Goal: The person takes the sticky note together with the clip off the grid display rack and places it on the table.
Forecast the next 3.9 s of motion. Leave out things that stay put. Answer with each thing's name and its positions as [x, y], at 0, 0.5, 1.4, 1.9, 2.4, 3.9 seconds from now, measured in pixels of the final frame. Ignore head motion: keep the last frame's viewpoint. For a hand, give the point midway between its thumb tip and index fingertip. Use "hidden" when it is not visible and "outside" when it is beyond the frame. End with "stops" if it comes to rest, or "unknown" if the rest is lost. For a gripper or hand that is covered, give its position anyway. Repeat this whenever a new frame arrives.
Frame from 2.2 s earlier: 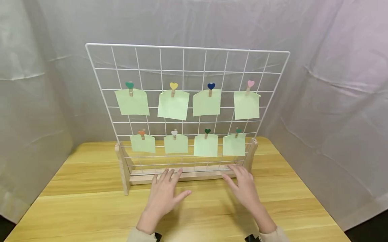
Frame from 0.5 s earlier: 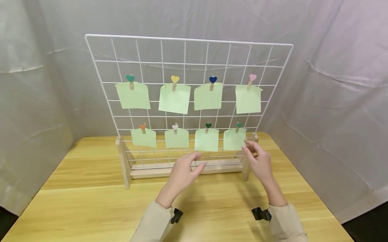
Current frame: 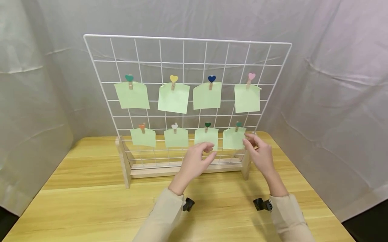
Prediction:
left hand: [216, 149] [223, 143] [225, 137] stops
right hand: [245, 137] [245, 132] [240, 124] stops

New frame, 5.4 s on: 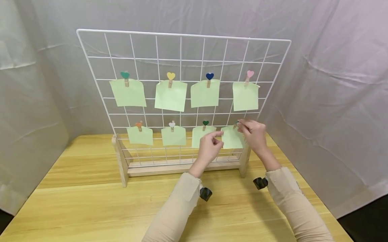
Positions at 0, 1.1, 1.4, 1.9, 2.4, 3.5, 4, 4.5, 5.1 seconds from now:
light green sticky note: [233, 138] [233, 142] [233, 144] [232, 148] [233, 153] [234, 161] [234, 165] [234, 169] [235, 175]
teal heart wooden clip: [236, 126] [240, 127] [241, 130] [241, 134] [244, 141] [252, 156] [251, 162] [254, 167] [254, 172]
left hand: [224, 138] [223, 141] [224, 144] [223, 148] [224, 152] [225, 161] [226, 165] [226, 169] [227, 174]
right hand: [239, 123] [244, 124] [244, 127] [244, 133] [246, 140] [255, 154] [255, 160] [256, 163] [255, 167]

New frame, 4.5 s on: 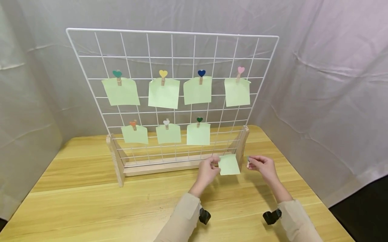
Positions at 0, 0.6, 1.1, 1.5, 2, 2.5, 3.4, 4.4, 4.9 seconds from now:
light green sticky note: [229, 165] [230, 170] [231, 175] [232, 179] [233, 181] [236, 182] stops
teal heart wooden clip: [249, 162] [249, 167] [248, 171] [248, 174] [247, 176] stops
left hand: [221, 165] [222, 170] [223, 175] [225, 177] [226, 180] [227, 182] [226, 181] [222, 174] [218, 170]
right hand: [250, 158] [250, 162] [249, 167] [249, 170] [248, 173] [247, 173] [248, 174] [246, 166] [239, 159]

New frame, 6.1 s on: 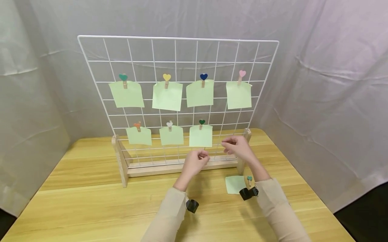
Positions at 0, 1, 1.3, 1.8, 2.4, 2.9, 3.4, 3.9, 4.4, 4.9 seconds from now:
left hand: [210, 156] [203, 150] [200, 147] [193, 141] [191, 140] [193, 139] stops
right hand: [223, 143] [212, 131] [210, 129] [207, 124] [204, 121] [202, 120] [203, 120] [202, 121] [203, 121] [205, 118]

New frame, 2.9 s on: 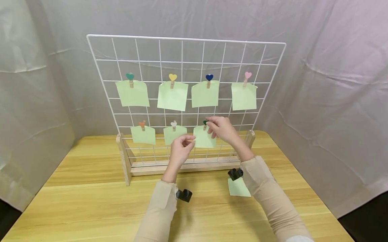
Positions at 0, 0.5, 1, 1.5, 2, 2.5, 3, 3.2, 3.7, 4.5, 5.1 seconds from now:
light green sticky note: [205, 137] [205, 137] [205, 137] [205, 137] [206, 137] [206, 138] [206, 140] [206, 141] [208, 146] [209, 154] [208, 162]
dark green heart wooden clip: [206, 125] [205, 125] [206, 125] [205, 125] [207, 122] [210, 121] [212, 123] [213, 125] [217, 128] [221, 137] [221, 148]
left hand: [196, 140] [197, 140] [198, 140] [198, 140] [198, 140] [198, 141] [198, 143] [199, 144] [200, 149] [201, 156] [201, 164]
right hand: [207, 120] [207, 121] [207, 122] [207, 122] [209, 119] [212, 117] [214, 120] [216, 122] [222, 125] [224, 135] [224, 145]

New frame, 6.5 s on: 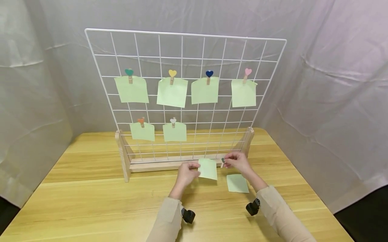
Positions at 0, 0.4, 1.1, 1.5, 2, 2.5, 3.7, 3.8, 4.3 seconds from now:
light green sticky note: [208, 169] [208, 170] [208, 176] [209, 177] [211, 178] stops
dark green heart wooden clip: [223, 162] [223, 168] [223, 172] stops
left hand: [201, 170] [201, 171] [202, 176] [203, 177] [204, 179] [204, 179] [195, 164] [194, 162] [189, 156]
right hand: [225, 160] [226, 164] [226, 169] [225, 169] [225, 170] [225, 170] [217, 161] [215, 159] [207, 154]

